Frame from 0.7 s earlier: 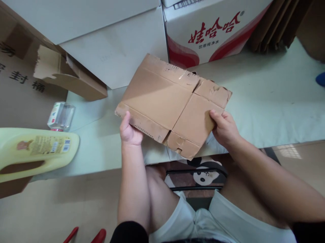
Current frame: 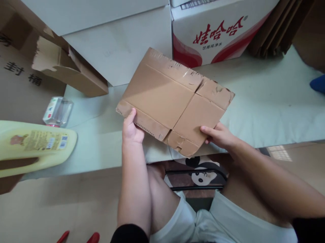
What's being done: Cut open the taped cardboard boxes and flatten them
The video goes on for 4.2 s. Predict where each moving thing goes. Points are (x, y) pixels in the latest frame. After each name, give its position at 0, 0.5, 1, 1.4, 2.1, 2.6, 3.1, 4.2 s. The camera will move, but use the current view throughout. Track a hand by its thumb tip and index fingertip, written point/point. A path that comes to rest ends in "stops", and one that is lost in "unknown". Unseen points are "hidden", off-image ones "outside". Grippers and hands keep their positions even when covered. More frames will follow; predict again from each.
flattened brown cardboard box: (175, 101) outside outside (293, 19) (293, 19) hidden hidden hidden
small taped brown cardboard box: (70, 70) (70, 70) (70, 70) (70, 70) (70, 70) (74, 73) (143, 116) (176, 111)
left hand: (134, 107)/(135, 105) (122, 113)/(125, 115) (129, 110)/(131, 112) (128, 109)/(130, 111) (109, 118)/(109, 120) (101, 124)/(101, 125) (86, 124)/(100, 123) (123, 119)/(138, 108)
right hand: (200, 128)/(199, 130) (324, 104)/outside outside (268, 72)/(267, 69) (142, 91)/(136, 88) (86, 84)/(81, 76) (170, 115)/(173, 97) (205, 117)/(211, 99)

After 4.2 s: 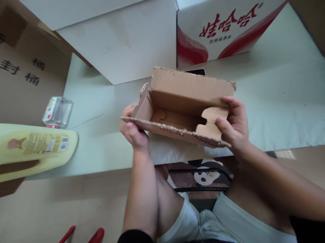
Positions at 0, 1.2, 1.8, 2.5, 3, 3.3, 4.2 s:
small taped brown cardboard box: (180, 111) (179, 118) (179, 118) (180, 118) (179, 117) (160, 101) (187, 94)
left hand: (124, 122)/(140, 109) (139, 112)/(141, 103) (136, 113)/(138, 103) (137, 112)/(142, 104) (134, 112)/(140, 106) (118, 113)/(120, 107) (183, 130)/(178, 140)
right hand: (214, 119)/(221, 99) (213, 130)/(204, 116) (214, 132)/(207, 114) (213, 131)/(205, 117) (219, 129)/(220, 100) (210, 127)/(202, 104) (226, 126)/(219, 103)

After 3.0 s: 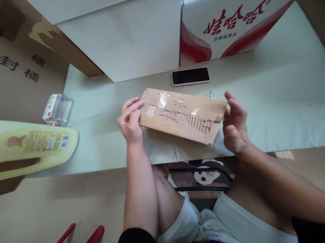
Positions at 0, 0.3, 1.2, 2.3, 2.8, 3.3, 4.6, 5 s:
small taped brown cardboard box: (182, 116) (165, 99) (196, 92) (174, 120) (174, 119) (170, 120) (183, 114) (191, 107)
white utility knife: (212, 96) (212, 96) (212, 96) (212, 96) (215, 107) (214, 117) (288, 131) (253, 138)
left hand: (136, 111)/(143, 104) (120, 111)/(121, 105) (186, 129)/(180, 139) (149, 108)/(138, 100) (148, 109)/(136, 100) (145, 109)/(136, 101) (155, 109)/(142, 100) (160, 109)/(159, 102)
right hand: (223, 128)/(224, 99) (214, 126)/(205, 103) (231, 125)/(225, 102) (205, 140)/(195, 129) (210, 122)/(210, 118) (218, 127)/(210, 116) (267, 146)/(270, 137) (243, 150)/(235, 143)

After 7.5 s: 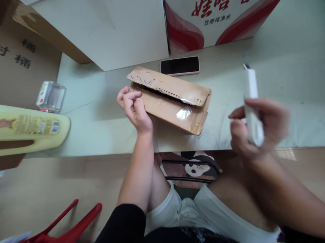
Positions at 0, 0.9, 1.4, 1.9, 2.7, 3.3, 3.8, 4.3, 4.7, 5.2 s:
small taped brown cardboard box: (169, 101) (147, 108) (157, 99) (159, 96) (160, 96) (162, 110) (160, 106) (148, 103) (155, 84) (149, 85)
left hand: (135, 99)/(139, 97) (114, 97)/(117, 95) unknown

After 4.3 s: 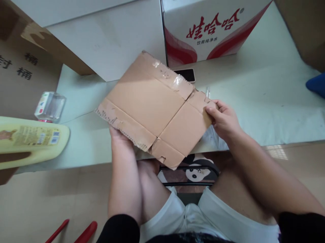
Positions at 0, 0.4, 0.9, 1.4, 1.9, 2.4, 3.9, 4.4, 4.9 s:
small taped brown cardboard box: (156, 110) (163, 93) (162, 93) (186, 90) (312, 15) (266, 15) hidden (260, 32) (260, 32)
small taped brown cardboard box: (58, 49) (58, 49) (58, 49) (58, 49) (58, 49) (58, 49) (62, 59) (80, 107) (144, 117)
left hand: (108, 104)/(124, 103) (120, 102)/(125, 102) (124, 101)/(123, 104) (115, 104)/(116, 105) (121, 107)/(121, 105) (119, 104)/(121, 103) (81, 120)/(83, 124) (46, 145)/(54, 144) (70, 117)/(100, 105)
right hand: (204, 106)/(206, 105) (207, 105)/(208, 103) (183, 124)/(188, 126) (195, 127)/(205, 127) (282, 59)/(296, 48) (259, 46)/(268, 29) (47, 56)/(52, 61) (100, 112)/(108, 114) (178, 116)/(180, 111)

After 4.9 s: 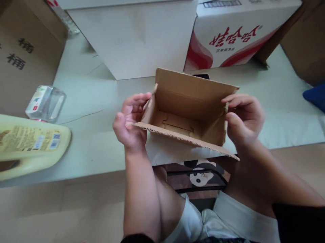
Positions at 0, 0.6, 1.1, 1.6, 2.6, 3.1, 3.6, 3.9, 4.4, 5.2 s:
small taped brown cardboard box: (185, 115) (219, 108) (213, 116) (206, 118) (205, 79) (215, 82) (206, 103) (191, 109) (199, 108) (218, 107)
left hand: (115, 110)/(142, 99) (166, 121)/(146, 98) (164, 120)/(153, 101) (160, 118)/(161, 109) (158, 110)/(171, 114) (175, 114)/(169, 113) (167, 120)/(159, 114) (174, 134)/(171, 115) (184, 131)/(182, 120) (187, 125)/(186, 118)
right hand: (225, 114)/(227, 109) (227, 118)/(212, 118) (231, 122)/(218, 115) (230, 129)/(216, 116) (214, 134)/(217, 106) (227, 138)/(223, 117) (219, 136)/(219, 120) (207, 143)/(204, 134) (210, 138)/(206, 132) (222, 122)/(222, 118)

